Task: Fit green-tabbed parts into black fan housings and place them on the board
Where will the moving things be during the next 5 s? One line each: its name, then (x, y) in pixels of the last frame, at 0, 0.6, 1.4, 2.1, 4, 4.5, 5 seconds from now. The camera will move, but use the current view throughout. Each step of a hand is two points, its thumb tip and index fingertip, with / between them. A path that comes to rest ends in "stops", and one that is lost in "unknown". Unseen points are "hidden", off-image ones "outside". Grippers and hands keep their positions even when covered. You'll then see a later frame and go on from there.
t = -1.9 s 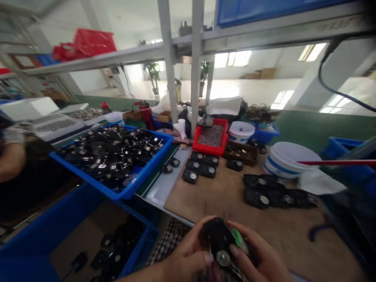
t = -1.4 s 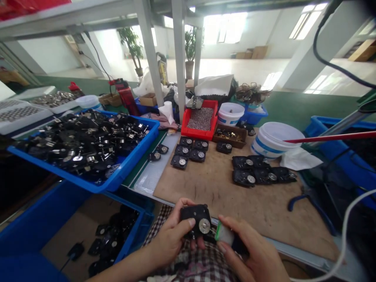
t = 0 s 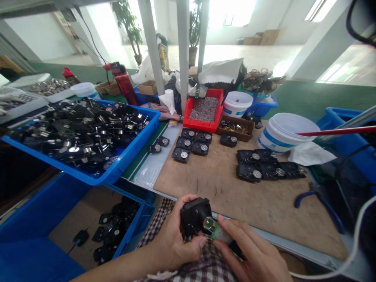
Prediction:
black housing with metal disc: (196, 218) (195, 211) (195, 210) (193, 206) hidden hidden hidden
green-tipped pronged hand tool: (224, 235) (230, 230) (220, 224) (217, 220) (280, 191) (278, 193) (275, 196)
left hand: (203, 240)/(197, 202) (199, 211)/(197, 199) (200, 212)/(197, 198) (198, 205)/(196, 194) unknown
right hand: (223, 242)/(217, 223) (226, 234)/(218, 219) (223, 220)/(218, 231) (220, 216)/(215, 226) (276, 194)/(273, 187) (272, 193)/(271, 188) (269, 199)/(270, 188)

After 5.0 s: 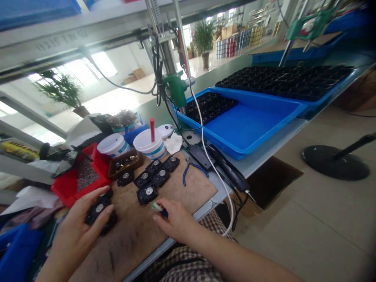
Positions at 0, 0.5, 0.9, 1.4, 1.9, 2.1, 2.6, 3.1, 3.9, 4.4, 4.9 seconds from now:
black housing with metal disc: (125, 178) (125, 181) (126, 185) outside outside outside outside outside outside outside outside
green-tipped pronged hand tool: (159, 209) (158, 214) (159, 216) outside outside outside outside outside outside outside outside
right hand: (156, 217)/(152, 208) (157, 218)/(152, 211) (153, 221)/(152, 214) outside outside outside outside outside outside outside outside

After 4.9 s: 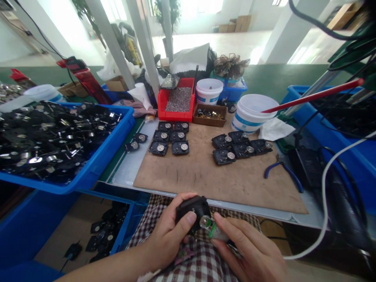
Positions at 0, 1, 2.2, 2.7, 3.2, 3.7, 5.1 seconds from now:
black housing with metal disc: (193, 213) (193, 209) (192, 206) (193, 204) (193, 202) (191, 207) (186, 206)
green-tipped pronged hand tool: (219, 232) (215, 226) hidden hidden (232, 217) (216, 222) (211, 218)
left hand: (195, 212)/(195, 200) (193, 214)/(196, 197) (193, 212)/(193, 192) unknown
right hand: (220, 237)/(213, 217) (217, 224)/(215, 237) unknown

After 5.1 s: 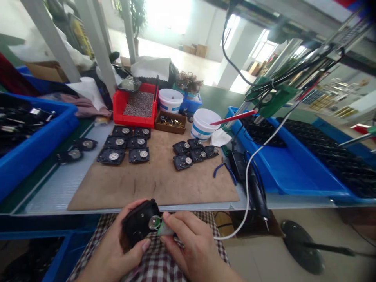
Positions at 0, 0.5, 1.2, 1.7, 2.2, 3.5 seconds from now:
black housing with metal disc: (142, 222) (144, 218) (146, 217) (144, 213) (146, 211) (141, 212)
green-tipped pronged hand tool: (166, 228) (171, 230) (169, 228) (166, 224) (165, 219) (171, 213)
left hand: (151, 233)/(145, 204) (146, 218)/(146, 203) (148, 219)/(149, 203) (149, 212)/(147, 200) (151, 207)/(149, 198) (142, 212)/(145, 200)
right hand: (166, 236)/(161, 218) (169, 237)/(164, 220) (170, 223)/(165, 232) (169, 221)/(164, 231) (168, 215)/(164, 225) (171, 219)/(164, 214)

